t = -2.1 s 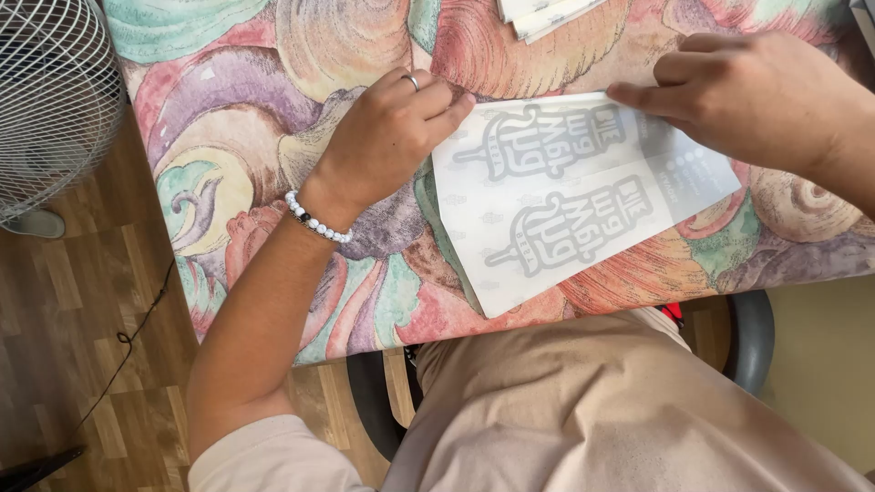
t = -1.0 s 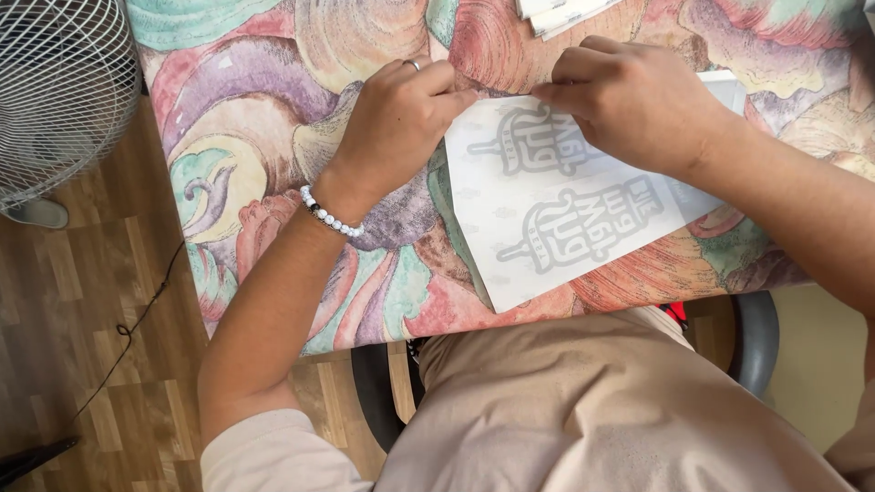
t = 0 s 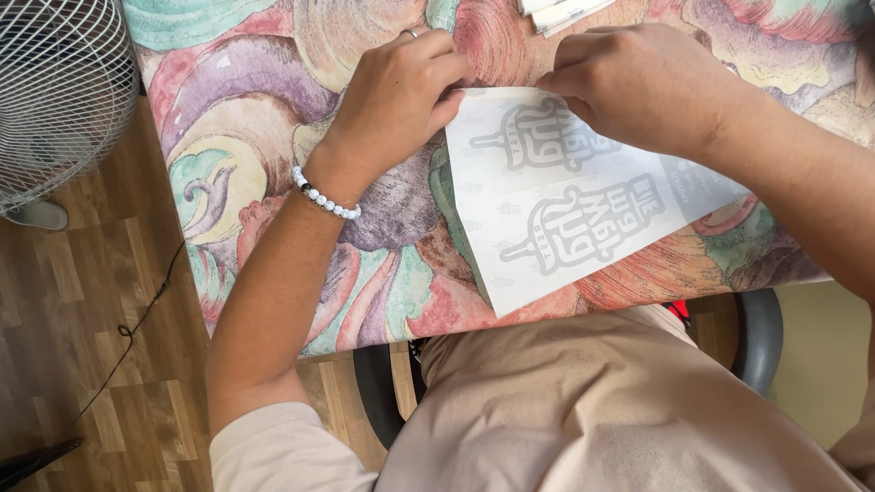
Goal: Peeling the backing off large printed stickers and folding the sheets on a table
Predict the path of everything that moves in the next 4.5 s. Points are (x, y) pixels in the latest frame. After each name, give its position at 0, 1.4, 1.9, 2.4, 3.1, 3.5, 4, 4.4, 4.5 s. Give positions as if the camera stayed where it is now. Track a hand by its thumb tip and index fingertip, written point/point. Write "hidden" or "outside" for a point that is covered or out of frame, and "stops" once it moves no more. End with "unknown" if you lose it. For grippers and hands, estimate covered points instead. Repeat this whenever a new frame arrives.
printed shawarma paper wrapper: (581, 189) (577, 194) (590, 193) (600, 188) (606, 188) stops
left hand: (462, 91)/(452, 89) (467, 104)/(457, 117) (504, 115)/(519, 74) (496, 139)/(511, 91) (495, 140)/(525, 87) (501, 137)/(546, 91) (510, 133)/(554, 93) (509, 140)/(556, 91) (510, 142)/(558, 91)
right hand: (571, 86)/(564, 98) (567, 106)/(513, 102) (565, 104)/(532, 102) (614, 90)/(580, 90) (720, 81)/(650, 78) (718, 92)/(642, 86) (723, 91)/(643, 88) (752, 86)/(753, 92) (768, 72)/(775, 91)

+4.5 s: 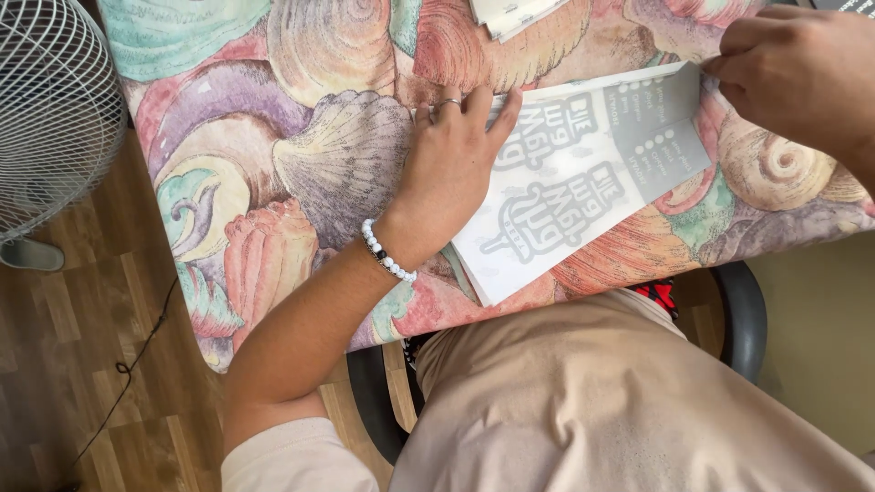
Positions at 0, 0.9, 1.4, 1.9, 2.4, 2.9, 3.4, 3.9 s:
printed shawarma paper wrapper: (571, 178) (558, 189) (565, 180) (570, 171) (626, 69) (609, 74) (596, 90) (555, 87)
left hand: (475, 142)/(514, 92) (468, 133)/(504, 93) (491, 125)/(497, 103) (544, 144)/(537, 94) (529, 89)/(528, 75) (523, 136)/(516, 151) (492, 83)/(469, 27) (463, 89)/(468, 72)
right hand: (709, 62)/(718, 79) (552, 103)/(568, 111) (667, 81)/(654, 92) (700, 37)/(681, 32) (711, 58)/outside (666, 51)/(682, 31) (603, 18)/(612, 4) (533, 90)/(549, 74)

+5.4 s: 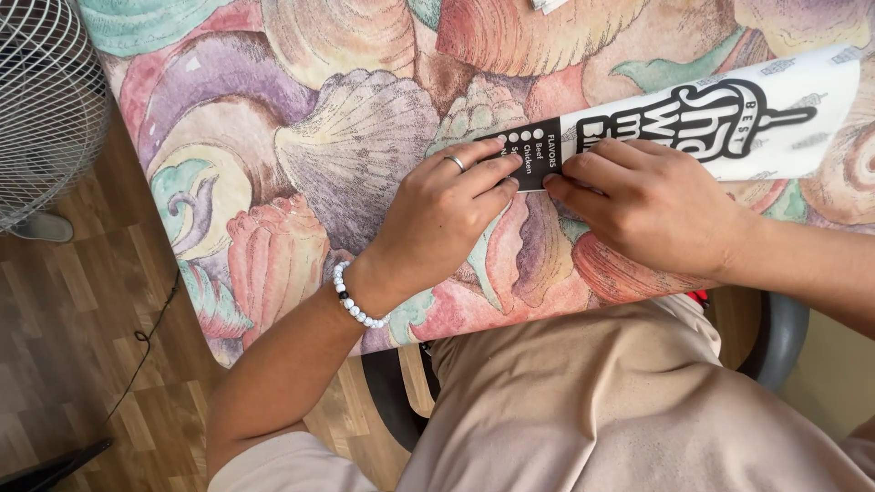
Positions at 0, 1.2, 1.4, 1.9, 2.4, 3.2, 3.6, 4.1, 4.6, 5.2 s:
printed shawarma paper wrapper: (663, 130) (660, 133) (661, 136) (654, 135) (662, 107) (670, 104) (671, 102) (677, 97) (666, 102) (671, 107)
left hand: (511, 193)/(513, 187) (505, 190)/(504, 195) (501, 188)/(508, 190) (511, 192)/(511, 189) (521, 194)/(536, 179) (532, 184)/(531, 177) (530, 182)/(529, 180) (535, 185)/(535, 180) (535, 185)/(546, 174) (535, 180)/(540, 186)
right hand: (564, 191)/(562, 185) (664, 189)/(650, 180) (674, 187)/(654, 178) (716, 190)/(711, 174) (734, 156)/(720, 143) (775, 147)/(752, 132) (767, 147)/(761, 133) (679, 162)/(663, 159) (713, 164)/(701, 154) (641, 132)/(622, 105)

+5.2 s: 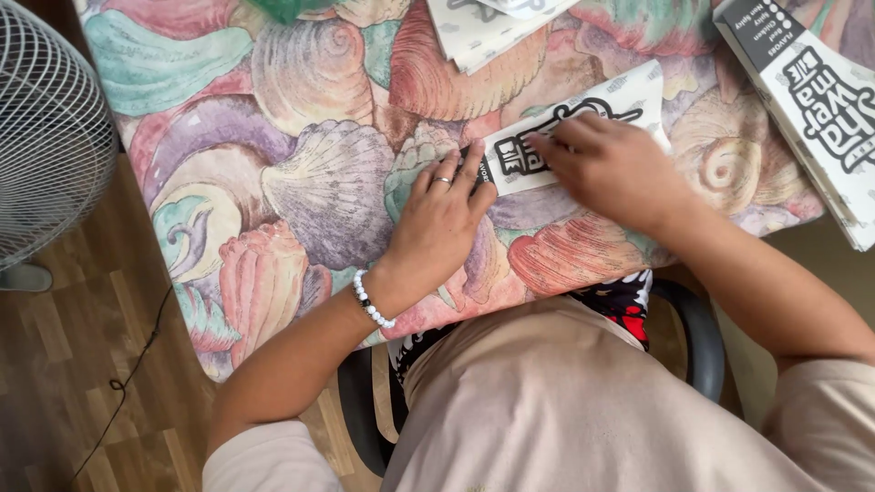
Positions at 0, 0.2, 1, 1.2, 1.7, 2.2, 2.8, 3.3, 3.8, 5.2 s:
printed shawarma paper wrapper: (563, 139) (563, 133) (564, 139) (562, 137) (557, 139) (571, 135) (556, 140) (548, 146) (562, 131) (826, 141)
stack of folded shawarma wrappers: (813, 112) (813, 112) (813, 112) (813, 112) (813, 112) (813, 112) (813, 112) (813, 112) (813, 112) (813, 177)
left hand: (471, 198)/(476, 203) (478, 201)/(480, 193) (484, 206)/(508, 187) (473, 203)/(491, 192) (457, 201)/(461, 198) (453, 204)/(468, 193) (456, 211)/(516, 178) (446, 194)/(465, 198) (486, 157)/(471, 137) (746, 79)/outside
right hand: (547, 159)/(530, 139) (499, 154)/(497, 146) (581, 183)/(575, 185) (614, 169)/(607, 170) (649, 158)/(636, 156) (510, 151)/(487, 134) (562, 183)/(577, 187) (597, 145)/(549, 127) (664, 71)/(622, 57) (802, 93)/(811, 68)

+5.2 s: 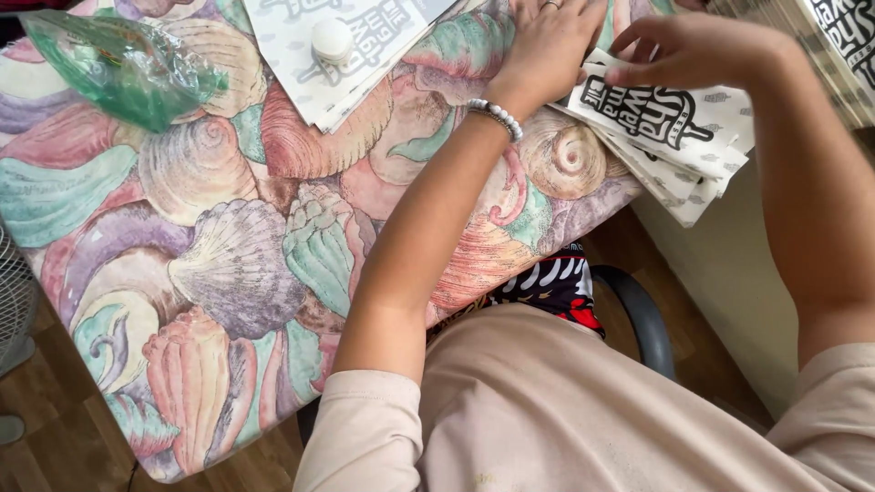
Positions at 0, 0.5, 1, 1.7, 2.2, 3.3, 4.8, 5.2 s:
stack of folded shawarma wrappers: (656, 144) (635, 102) (603, 39) (617, 49) (622, 105) (584, 81) stops

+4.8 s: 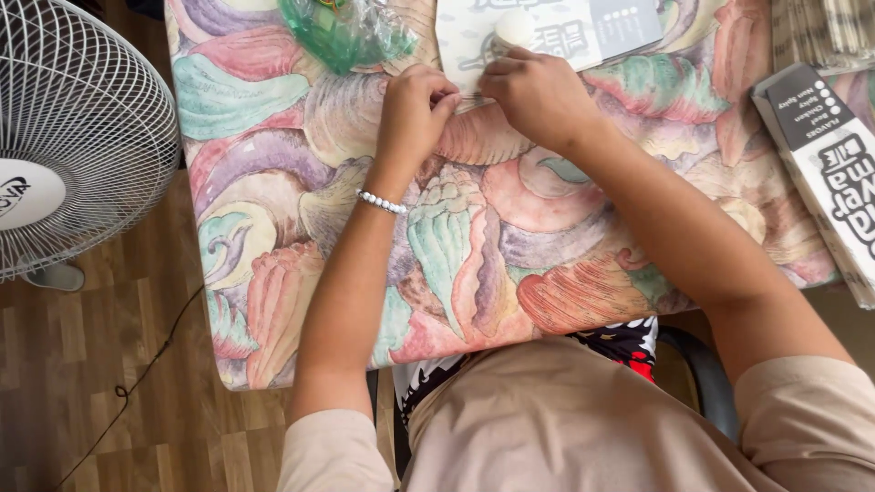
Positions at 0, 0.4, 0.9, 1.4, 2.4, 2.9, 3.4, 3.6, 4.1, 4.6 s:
flat printed shawarma wrapper sheet: (544, 33) (541, 35) (546, 41) (543, 42) (551, 42) (531, 9) outside (500, 25) (523, 97) (508, 87)
left hand: (460, 97)/(459, 94) (462, 95)/(444, 58) (476, 87)/(470, 84) (483, 86)/(458, 64) (472, 78)/(450, 44) (466, 67)/(458, 67) outside (441, 87)/(444, 74) (443, 131)/(410, 85) (449, 116)/(445, 112)
right hand: (497, 87)/(487, 96) (494, 75)/(499, 76) (477, 92)/(472, 84) (489, 59)/(495, 66) (492, 74)/(490, 71) (508, 39)/(501, 21) (486, 61)/(505, 23) outside (591, 58)/(599, 46) (599, 57)/(622, 22)

